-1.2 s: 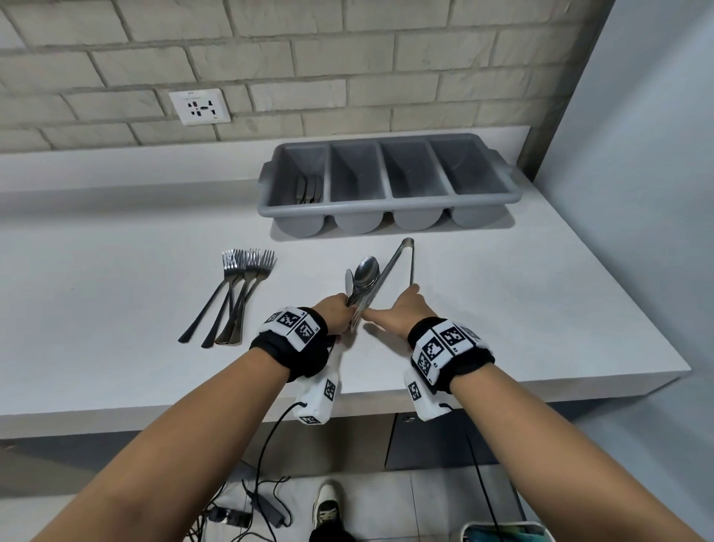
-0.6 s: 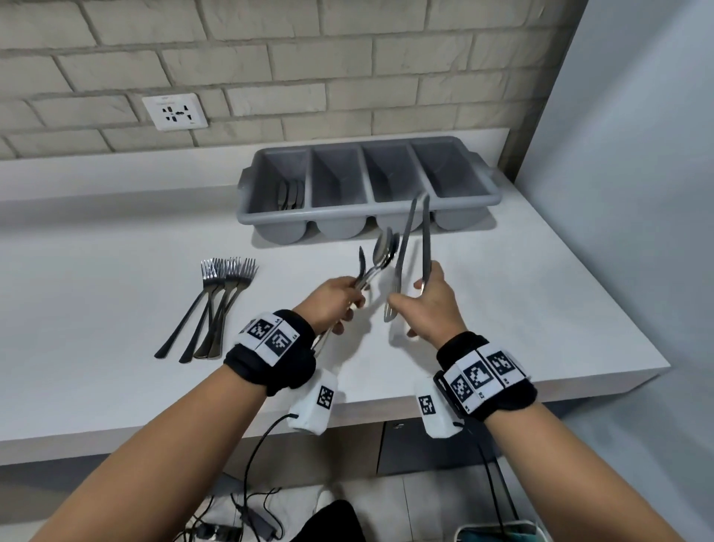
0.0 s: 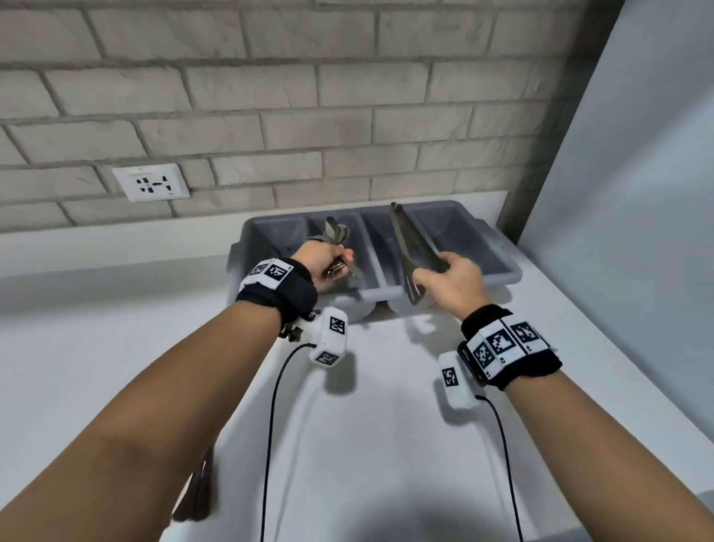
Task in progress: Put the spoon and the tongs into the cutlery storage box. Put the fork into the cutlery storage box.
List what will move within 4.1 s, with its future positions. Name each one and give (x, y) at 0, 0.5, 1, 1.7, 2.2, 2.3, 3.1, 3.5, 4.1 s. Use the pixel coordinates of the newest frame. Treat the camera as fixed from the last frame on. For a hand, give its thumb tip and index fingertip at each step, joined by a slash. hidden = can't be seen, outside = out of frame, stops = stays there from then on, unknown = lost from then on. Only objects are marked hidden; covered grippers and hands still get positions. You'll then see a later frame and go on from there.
bunch of metal spoons: (334, 246) (336, 268) stops
metal tongs: (415, 251) (403, 244) (399, 252) (406, 258) (411, 261) stops
bunch of metal forks: (201, 475) (201, 475) (201, 475) (201, 475) (180, 443) (180, 442) (196, 424) (208, 373) hidden
left hand: (340, 252)/(347, 252) (346, 276)/(350, 273) (350, 265)/(341, 266) (266, 298)/(267, 287) (207, 419)/(178, 434) (225, 420)/(202, 425) (231, 401)/(230, 395) (249, 400)/(257, 387) unknown
right hand: (409, 273)/(428, 260) (403, 251)/(414, 249) (388, 271)/(413, 254) (367, 269)/(372, 255) (230, 383)/(245, 359) (222, 387)/(234, 373) (220, 372)/(244, 353) (260, 316)/(269, 296) unknown

